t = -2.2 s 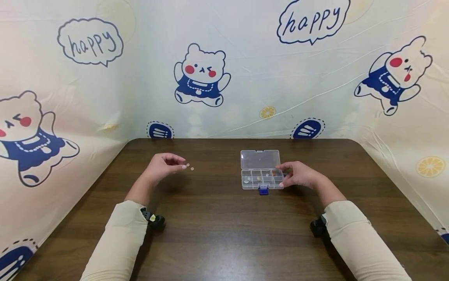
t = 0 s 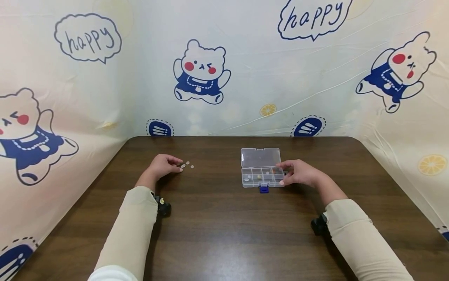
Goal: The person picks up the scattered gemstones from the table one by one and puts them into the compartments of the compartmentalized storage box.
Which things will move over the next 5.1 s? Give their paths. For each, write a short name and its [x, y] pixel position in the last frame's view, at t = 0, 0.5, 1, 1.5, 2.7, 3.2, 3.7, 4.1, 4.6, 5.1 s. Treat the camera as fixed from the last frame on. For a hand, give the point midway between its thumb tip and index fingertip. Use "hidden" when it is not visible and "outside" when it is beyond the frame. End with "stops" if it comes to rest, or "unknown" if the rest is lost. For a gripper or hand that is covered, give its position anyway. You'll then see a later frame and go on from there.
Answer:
pale translucent oval gemstone: [182, 165] [183, 166] [183, 167] [182, 164] [191, 165] [195, 165] [203, 166] [208, 168] [215, 167] [223, 168]
left hand: [175, 167] [177, 168] [177, 168] [175, 165] [184, 165] [189, 166] [196, 167] [202, 169] [209, 169] [217, 169]

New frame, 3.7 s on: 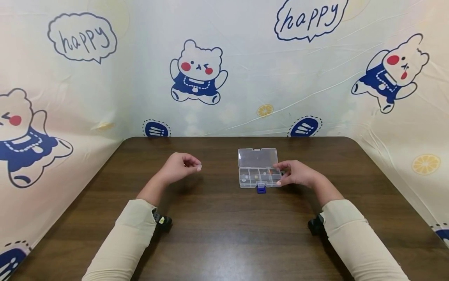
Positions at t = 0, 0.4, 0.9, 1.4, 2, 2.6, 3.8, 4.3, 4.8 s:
pale translucent oval gemstone: [200, 167] [206, 168] [212, 168] [220, 169] [232, 170] [240, 171] [254, 175] [256, 177] [253, 182]
left hand: [193, 168] [199, 169] [206, 170] [214, 170] [225, 172] [233, 172] [247, 176] stops

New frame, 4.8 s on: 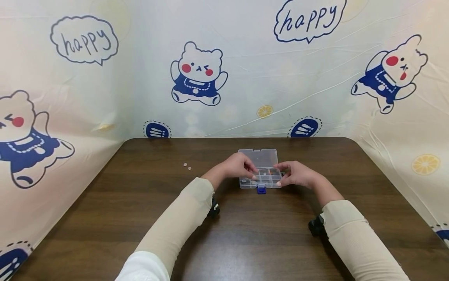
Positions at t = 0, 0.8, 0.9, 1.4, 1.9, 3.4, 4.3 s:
left hand: [249, 177] [244, 174] [243, 173] [237, 172] [232, 169] [213, 166] [198, 166]

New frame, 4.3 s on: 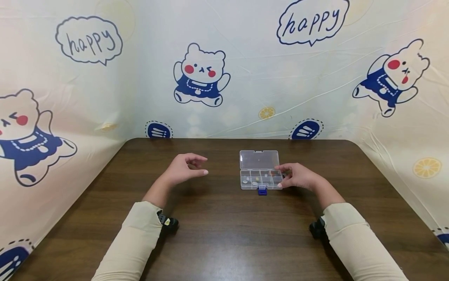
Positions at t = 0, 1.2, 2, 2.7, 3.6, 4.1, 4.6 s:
left hand: [200, 167] [184, 166] [181, 165] [181, 166] [179, 168] [179, 165] [178, 164]

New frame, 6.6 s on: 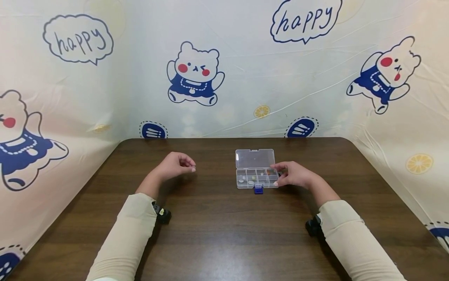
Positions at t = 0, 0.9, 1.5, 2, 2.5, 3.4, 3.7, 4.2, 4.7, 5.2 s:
pale translucent round gemstone: [194, 168] [202, 169] [209, 169] [217, 169] [225, 171] [239, 171] [243, 170] [251, 170] [260, 173] [263, 176]
left hand: [188, 169] [196, 170] [203, 170] [210, 171] [219, 173] [232, 173] [237, 172] [245, 173] [253, 175] [257, 177]

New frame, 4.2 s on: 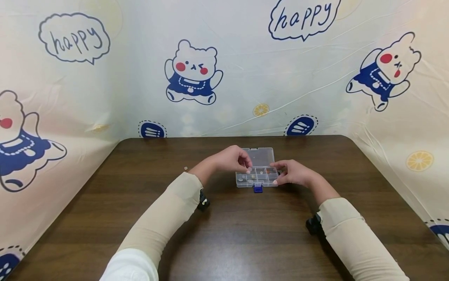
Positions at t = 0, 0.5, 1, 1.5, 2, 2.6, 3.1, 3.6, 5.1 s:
pale translucent round gemstone: [250, 169] [259, 172] [263, 175] hidden hidden hidden hidden hidden hidden
left hand: [244, 172] [252, 174] [256, 176] [256, 175] [252, 170] [243, 169] [235, 169] [226, 168] [193, 166]

